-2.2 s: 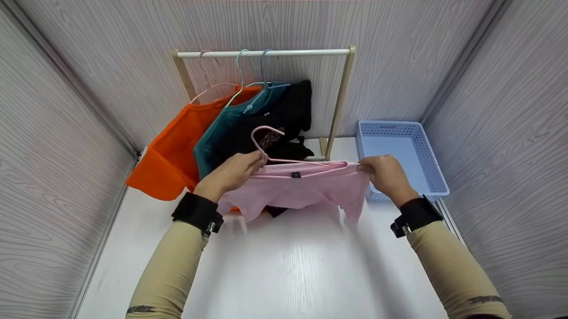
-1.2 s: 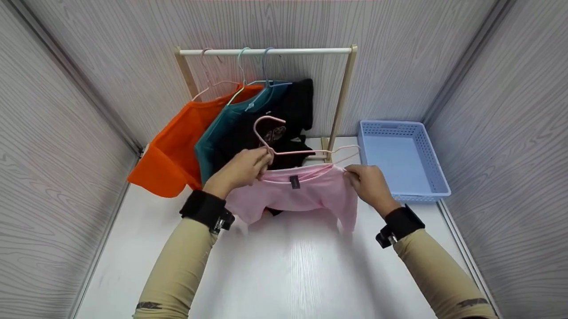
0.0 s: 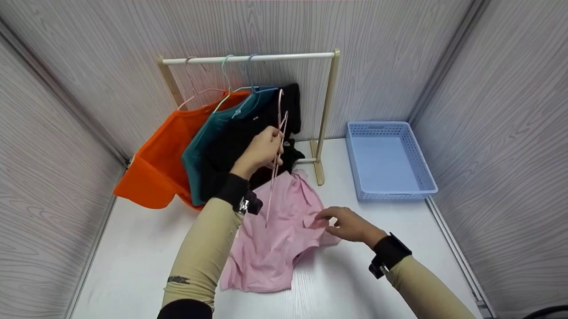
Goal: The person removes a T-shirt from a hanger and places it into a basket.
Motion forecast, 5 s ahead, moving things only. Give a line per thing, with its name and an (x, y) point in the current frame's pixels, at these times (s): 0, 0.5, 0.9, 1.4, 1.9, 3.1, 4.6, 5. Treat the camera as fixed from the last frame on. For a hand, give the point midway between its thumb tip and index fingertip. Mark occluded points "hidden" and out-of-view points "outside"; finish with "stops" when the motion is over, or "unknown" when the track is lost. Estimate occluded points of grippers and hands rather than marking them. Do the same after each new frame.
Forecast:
pink T-shirt: (275, 232) (275, 232) (275, 232) (275, 232) (275, 232) (294, 238) (329, 202) (348, 160)
pink hanger: (279, 151) (293, 119) (302, 119) (299, 119) (294, 110) stops
left hand: (278, 132) (292, 95) (300, 92) (293, 109) (248, 165) (249, 206) stops
right hand: (319, 218) (357, 215) (355, 217) (346, 218) (308, 213) (308, 237) (328, 179) (353, 140)

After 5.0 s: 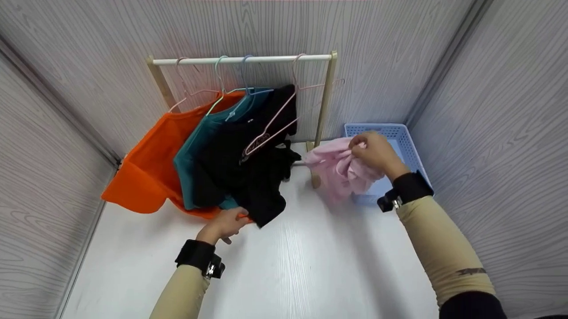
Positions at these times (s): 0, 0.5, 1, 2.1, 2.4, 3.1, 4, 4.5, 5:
pink T-shirt: (343, 168) (382, 155) (372, 172) (372, 175) (374, 182) stops
black T-shirt: (248, 155) (248, 155) (248, 155) (248, 155) (248, 155) (252, 157) (256, 149) (245, 177) hidden
blue hanger: (248, 95) (248, 95) (248, 95) (248, 95) (248, 95) (249, 96) (241, 87) (230, 129) hidden
left hand: (244, 212) (238, 215) (235, 219) (234, 211) (226, 177) (217, 135) (209, 123) (186, 157) unknown
right hand: (349, 145) (379, 142) (361, 185) (355, 191) (348, 188) (324, 212) (328, 220) (328, 222) unknown

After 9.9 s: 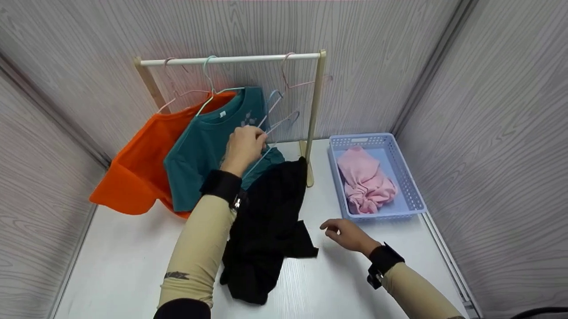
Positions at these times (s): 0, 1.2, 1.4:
blue hanger: (268, 137) (288, 108) (285, 113)
left hand: (264, 133) (273, 106) unknown

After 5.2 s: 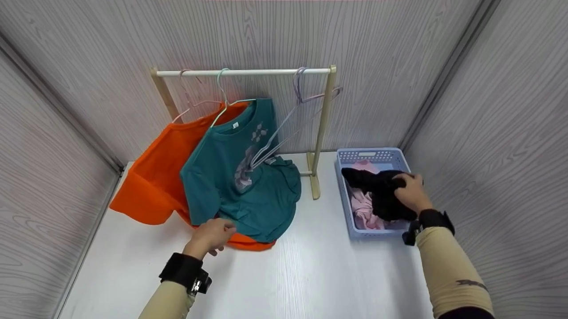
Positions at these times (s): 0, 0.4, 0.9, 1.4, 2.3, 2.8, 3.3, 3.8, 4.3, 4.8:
teal T-shirt: (240, 175) (240, 175) (240, 175) (240, 175) (249, 173) (248, 171) (243, 170) (228, 188) (227, 206) (248, 209)
mint green hanger: (226, 106) (226, 106) (226, 106) (226, 106) (231, 107) (234, 104) (223, 101) (203, 135) (211, 176) (260, 181)
left hand: (232, 225) (232, 229) (232, 220) (202, 171) (213, 140) (210, 133) (192, 138) (164, 163) (161, 187) (209, 186)
right hand: (393, 181) (380, 207) (382, 206) (362, 207) (337, 228) (335, 231) (332, 234) (332, 236) (332, 234) (333, 201)

